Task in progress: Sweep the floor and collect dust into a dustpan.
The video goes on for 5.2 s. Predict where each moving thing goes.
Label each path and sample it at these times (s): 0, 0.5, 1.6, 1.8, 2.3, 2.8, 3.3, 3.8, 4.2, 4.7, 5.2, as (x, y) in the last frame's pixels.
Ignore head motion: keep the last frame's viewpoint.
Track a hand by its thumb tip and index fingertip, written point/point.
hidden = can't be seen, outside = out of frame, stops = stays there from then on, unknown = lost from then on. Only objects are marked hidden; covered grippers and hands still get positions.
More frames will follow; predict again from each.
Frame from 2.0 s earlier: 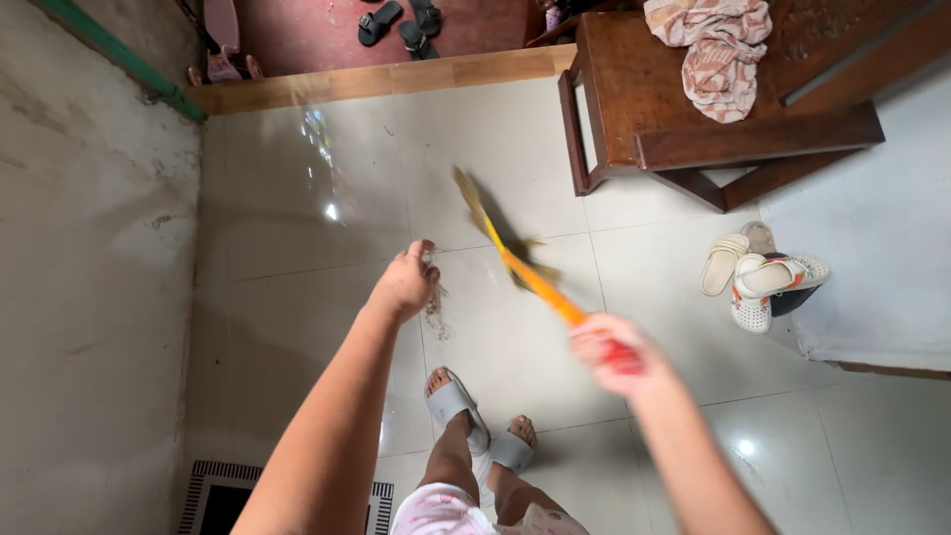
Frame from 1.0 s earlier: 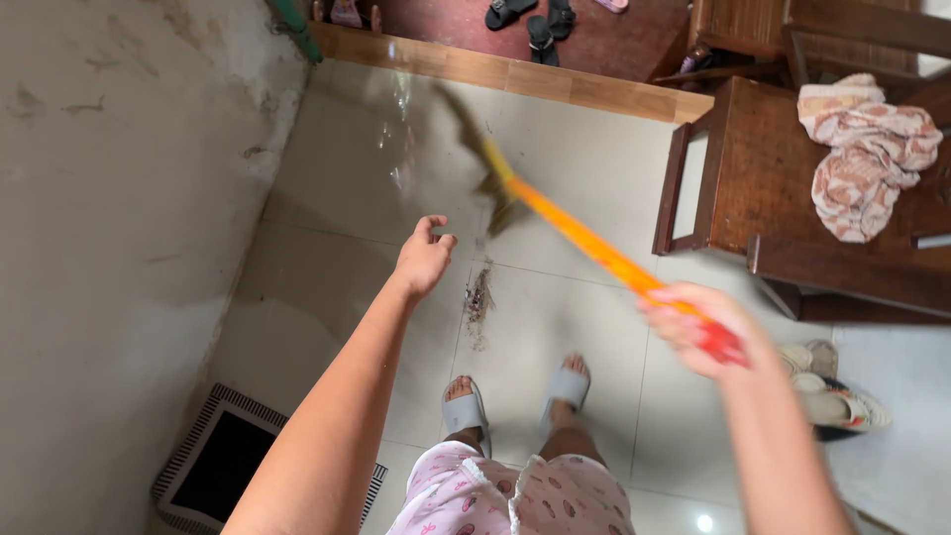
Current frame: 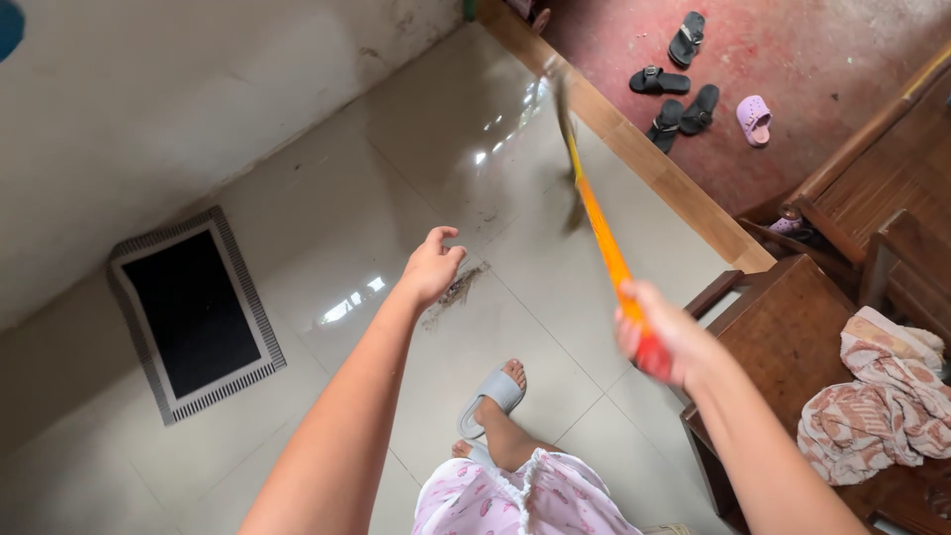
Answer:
grass broom with orange handle: (597, 223) (380, 415) (597, 138) (587, 146) (346, 275) (407, 164) (413, 27) (294, 90) (474, 21) outside (543, 206)
left hand: (461, 252)/(452, 234) (376, 379)/(365, 366) (470, 254)/(453, 253) (467, 248)/(449, 249) (395, 280)/(374, 276) (342, 166)/(321, 173) (354, 142)/(327, 148) (322, 150)/(278, 153) (403, 104)/(363, 95) (460, 88)/(420, 79) (518, 158)/(480, 141)
right hand: (623, 294)/(622, 309) outside/(487, 514) (682, 153)/(700, 154) (701, 171)/(704, 161) (483, 248)/(475, 268) (501, 96)/(493, 107) (448, 90)/(471, 75) (349, 78)/(353, 77) outside/(546, 4) outside (613, 182)/(615, 190)

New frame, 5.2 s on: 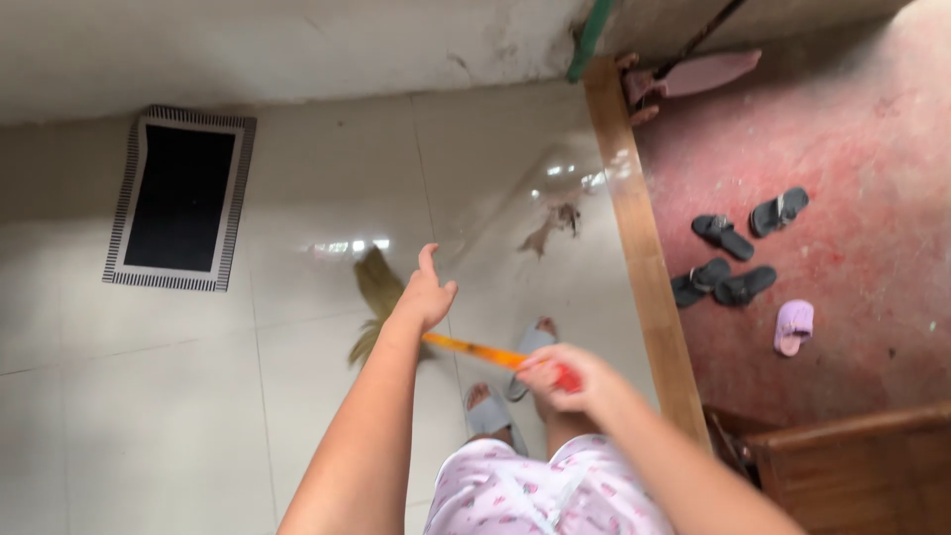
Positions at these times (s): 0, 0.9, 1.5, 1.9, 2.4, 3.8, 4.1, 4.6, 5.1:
grass broom with orange handle: (449, 343) (765, 319) (697, 309) (801, 220) (760, 211) (686, 132) (688, 171) (742, 100) (779, 94)
left hand: (450, 285)/(429, 245) (611, 302)/(580, 262) (668, 321)/(637, 280) (708, 291)/(681, 241) (668, 253)/(647, 205) (637, 118)/(638, 77) (649, 128)/(649, 89) (665, 115)/(662, 82) (678, 119)/(679, 83)
right hand: (529, 362)/(525, 371) (917, 430)/(949, 440) (787, 292)/(775, 308) (888, 224)/(880, 240) (816, 258)/(814, 269) (756, 190)/(748, 196) (777, 207)/(772, 214) (773, 161)/(773, 173) (850, 164)/(847, 175)

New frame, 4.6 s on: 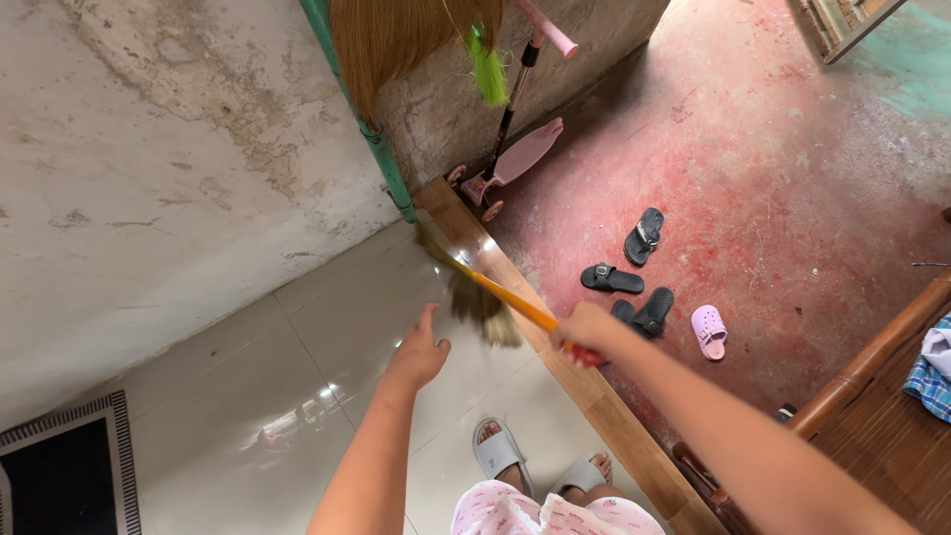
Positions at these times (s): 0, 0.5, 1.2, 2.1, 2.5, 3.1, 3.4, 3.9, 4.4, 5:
grass broom with orange handle: (505, 296) (504, 343) (624, 254) (780, 109) (830, 73) outside outside outside outside outside
left hand: (444, 343)/(432, 305) (464, 326)/(453, 289) (668, 282)/(664, 265) (872, 134)/(851, 135) (922, 80)/(898, 84) outside outside outside outside outside
right hand: (555, 345)/(563, 350) (586, 396)/(592, 400) (748, 272)/(742, 284) (944, 142)/(915, 148) outside outside outside outside outside outside

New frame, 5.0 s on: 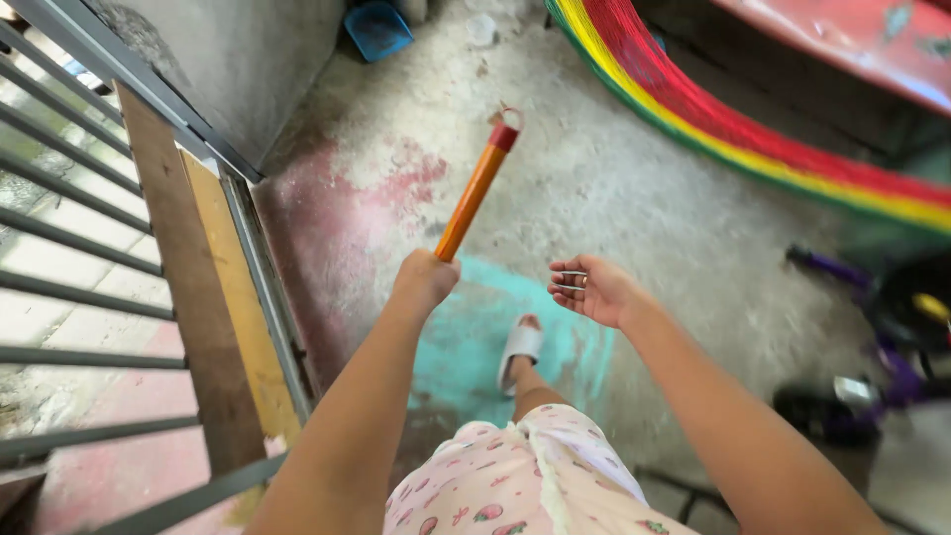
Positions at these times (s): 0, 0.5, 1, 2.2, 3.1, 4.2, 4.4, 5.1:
grass broom with orange handle: (450, 242) (380, 58) outside outside outside outside outside (368, 15)
blue dustpan with black handle: (377, 30) (377, 30) (377, 30) (377, 30) (376, 33) (373, 45) (383, 76) (445, 199)
left hand: (456, 260)/(440, 271) (390, 75)/(385, 99) outside outside outside outside outside (371, 10)/(352, 19)
right hand: (571, 263)/(555, 268) (491, 39)/(479, 53) outside outside outside outside outside outside/(356, 3)

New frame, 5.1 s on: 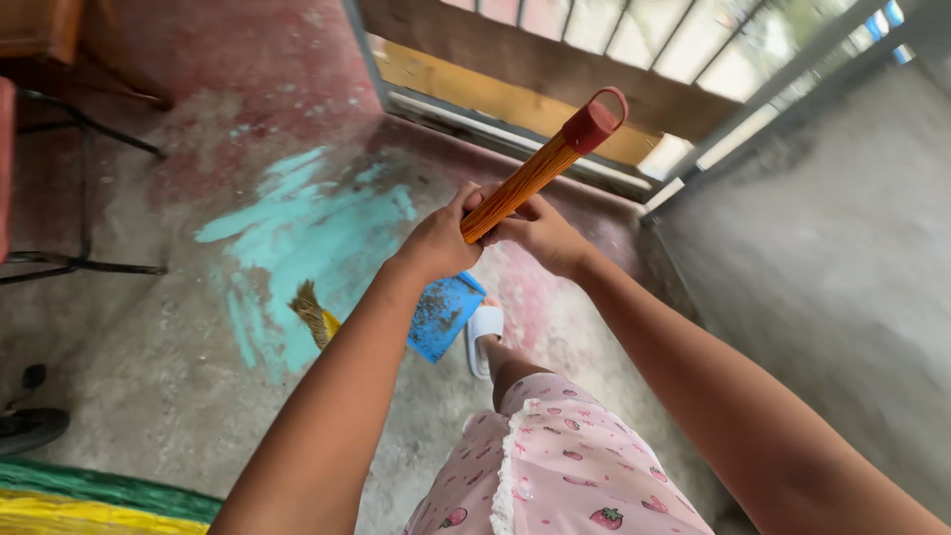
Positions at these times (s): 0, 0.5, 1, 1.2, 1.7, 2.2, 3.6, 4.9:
grass broom with orange handle: (475, 226) (299, 43) outside outside outside outside outside outside
blue dustpan with black handle: (443, 312) (313, 144) (157, 28) outside outside outside outside outside
left hand: (483, 239)/(476, 200) (303, 51)/(296, 9) outside outside outside outside outside outside
right hand: (490, 223)/(476, 206) (313, 24)/(316, 51) outside outside outside outside outside outside

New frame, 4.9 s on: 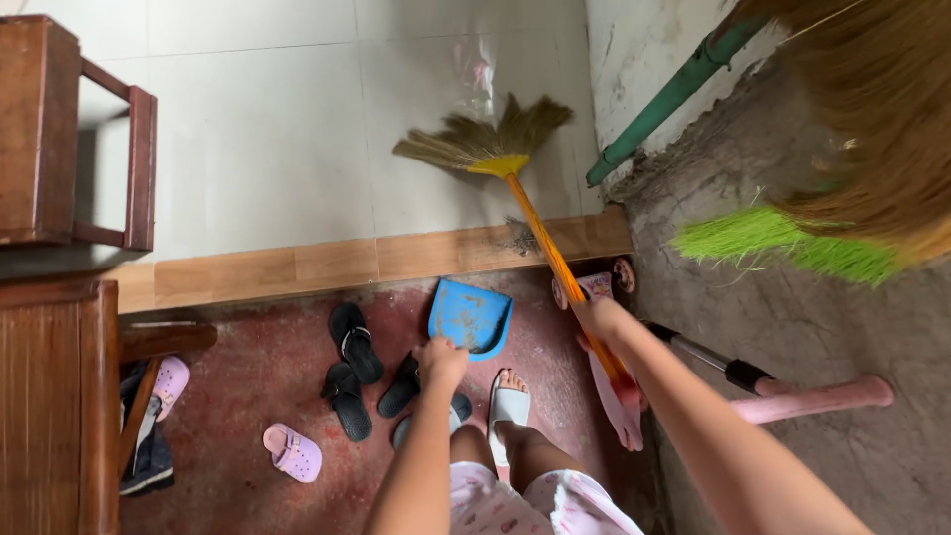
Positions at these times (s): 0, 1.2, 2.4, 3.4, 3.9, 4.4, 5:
grass broom with orange handle: (535, 223) (560, 281) (635, 383) (624, 373) (706, 405) (601, 314) (729, 372)
blue dustpan with black handle: (467, 320) (511, 303) (527, 320) (542, 314) (540, 318) (548, 311) (545, 312)
left hand: (459, 348)/(445, 343) (544, 337)/(538, 334) (546, 315)/(538, 320) (545, 319)/(541, 322) (553, 325)/(544, 328) (556, 327)/(549, 327) (554, 333)/(545, 333)
right hand: (573, 304)/(579, 305) (564, 378)/(583, 338) (674, 460)/(655, 415) (669, 456)/(655, 412) (781, 517)/(736, 448) (628, 399)/(621, 368) (843, 490)/(794, 429)

